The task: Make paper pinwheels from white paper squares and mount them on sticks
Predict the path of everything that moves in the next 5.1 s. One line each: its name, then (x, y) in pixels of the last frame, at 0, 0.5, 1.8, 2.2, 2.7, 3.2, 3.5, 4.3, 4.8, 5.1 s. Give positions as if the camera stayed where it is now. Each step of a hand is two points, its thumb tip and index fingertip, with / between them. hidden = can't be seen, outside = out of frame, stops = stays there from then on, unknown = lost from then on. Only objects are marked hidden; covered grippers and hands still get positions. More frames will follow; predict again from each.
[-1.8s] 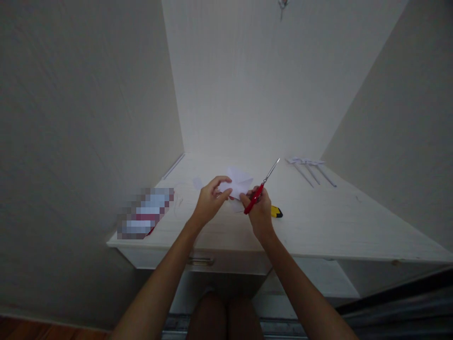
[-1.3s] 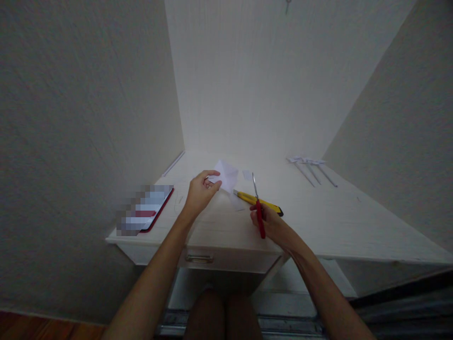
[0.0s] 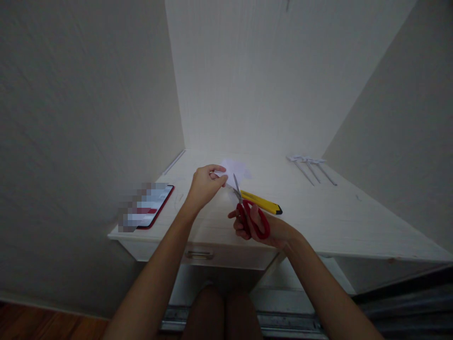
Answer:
red-handled scissors: (246, 209) (246, 209) (246, 210) (246, 209) (247, 209) (249, 214) (274, 205) (271, 188) (269, 185) (271, 184)
creased white paper square: (231, 174) (231, 173) (231, 172) (231, 171) (231, 172) (227, 171) (225, 177) (243, 191) (241, 189) (241, 187)
left hand: (228, 176)/(226, 171) (227, 177)/(227, 171) (227, 177)/(226, 171) (226, 177)/(226, 171) (228, 177)/(226, 170) (222, 176)/(223, 168) (216, 177)/(222, 171) (232, 188)/(244, 183) (234, 183)/(240, 174) (234, 184)/(230, 163)
right hand: (250, 204)/(236, 219) (249, 199)/(233, 219) (243, 201)/(241, 222) (243, 201)/(241, 221) (244, 201)/(241, 223) (249, 213)/(249, 227) (259, 205)/(267, 214) (251, 194)/(260, 193) (250, 193)/(260, 190) (250, 190)/(260, 189)

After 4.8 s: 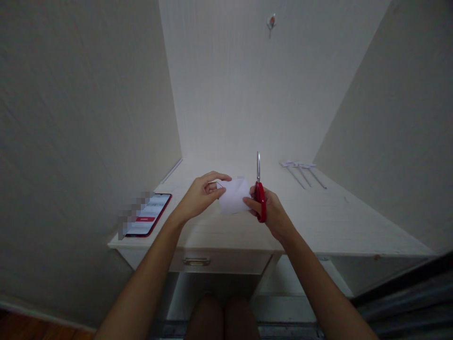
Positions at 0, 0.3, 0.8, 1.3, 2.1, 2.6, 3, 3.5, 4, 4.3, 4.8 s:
red-handled scissors: (259, 190) (261, 189) (258, 191) (250, 213) (247, 214) (240, 215) stops
creased white paper square: (234, 195) (234, 192) (234, 189) (216, 177) (214, 170) (221, 176) stops
left hand: (227, 189)/(232, 181) (227, 190)/(223, 172) (236, 195)/(221, 173) (215, 181)/(201, 174) (214, 185)/(213, 183) (215, 188)/(216, 186) (217, 188)/(219, 185) stops
right hand: (242, 198)/(251, 195) (242, 196)/(251, 194) (240, 194)/(249, 193) (244, 217)/(249, 228) (237, 229)/(241, 216) (252, 214)/(233, 226) (248, 211)/(231, 224) (250, 210)/(232, 223) (248, 211)/(234, 224) (248, 212)/(232, 224) (246, 206)/(235, 224)

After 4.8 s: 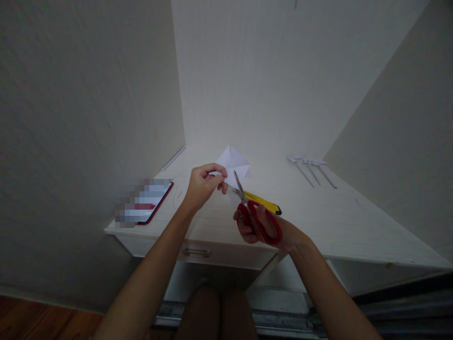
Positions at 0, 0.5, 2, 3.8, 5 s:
red-handled scissors: (249, 208) (250, 208) (255, 211) (271, 190) (260, 212)
creased white paper square: (231, 165) (230, 166) (232, 166) (247, 180) (231, 166)
left hand: (224, 178)/(226, 177) (224, 179)/(226, 178) (226, 179)/(228, 179) (234, 184)/(236, 179) (227, 171)/(226, 168)
right hand: (256, 202)/(241, 220) (256, 201)/(242, 222) (253, 207)/(252, 230) (254, 193)/(256, 192) (248, 233)/(248, 212)

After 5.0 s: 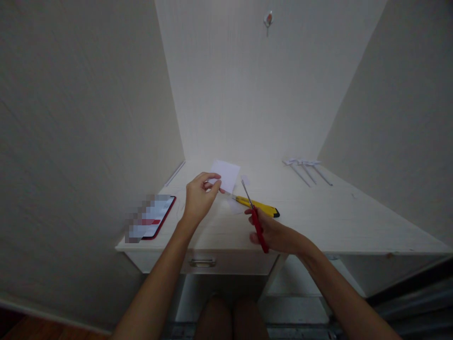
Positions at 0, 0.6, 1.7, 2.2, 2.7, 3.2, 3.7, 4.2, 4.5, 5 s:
red-handled scissors: (255, 215) (248, 215) (247, 213) (249, 213) (250, 213) (251, 214) (253, 216) (272, 233) (295, 213) (290, 205)
creased white paper square: (225, 176) (229, 176) (231, 176) (231, 176) (232, 174) (232, 175) (234, 175) (218, 182) (218, 218) (226, 225)
left hand: (221, 181)/(221, 178) (225, 180)/(224, 178) (227, 182)/(226, 180) (227, 183)/(226, 180) (227, 181)/(227, 179) (227, 182)/(227, 180) (229, 183)/(229, 181) (216, 189)/(216, 187) (218, 214)/(219, 222) (218, 227)/(222, 227)
right hand: (245, 235)/(244, 216) (255, 210)/(238, 228) (256, 205)/(241, 227) (251, 206)/(242, 228) (251, 206)/(247, 226) (250, 208)/(248, 229) (251, 208)/(251, 236) (268, 230)/(265, 244) (295, 215)/(299, 220) (285, 206)/(284, 205)

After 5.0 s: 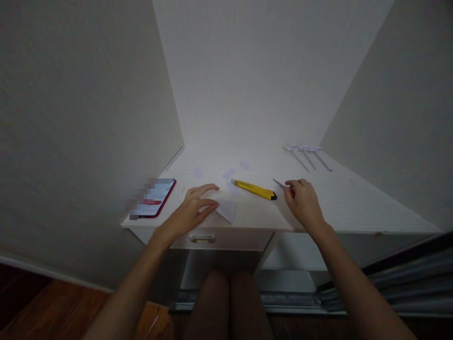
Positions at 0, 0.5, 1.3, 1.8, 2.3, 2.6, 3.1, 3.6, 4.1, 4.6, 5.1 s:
creased white paper square: (224, 205) (225, 202) (227, 207) (228, 208) (232, 203) (231, 205) (230, 206) (229, 205) (228, 205) (229, 205) (234, 203)
left hand: (216, 206)/(220, 207) (223, 221)/(230, 214) (220, 215)/(227, 210) (217, 218)/(227, 211) (240, 219)/(229, 207) (239, 222)/(230, 206) (238, 221)/(230, 207) (236, 219)/(230, 207) (226, 211)/(227, 208) (227, 213)/(229, 206) (241, 210)/(230, 210)
right hand: (282, 189)/(282, 188) (230, 200)/(230, 198) (232, 204)/(227, 205) (232, 205)/(227, 205) (237, 201)/(238, 196) (233, 200)/(236, 195) (231, 198)/(229, 198) (232, 203)/(227, 203) (232, 205)/(226, 205) (233, 204)/(225, 205) (243, 203)/(240, 200)

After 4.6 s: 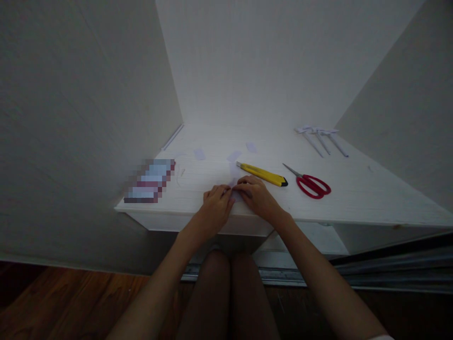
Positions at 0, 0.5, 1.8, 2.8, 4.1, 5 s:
left hand: (233, 200)/(235, 193) (249, 197)/(236, 196) (223, 202)/(234, 194) stops
right hand: (239, 191)/(231, 190) (250, 190)/(247, 186) (244, 189)/(238, 187) (239, 191)/(235, 186) (235, 190)/(231, 193) (237, 186)/(233, 186)

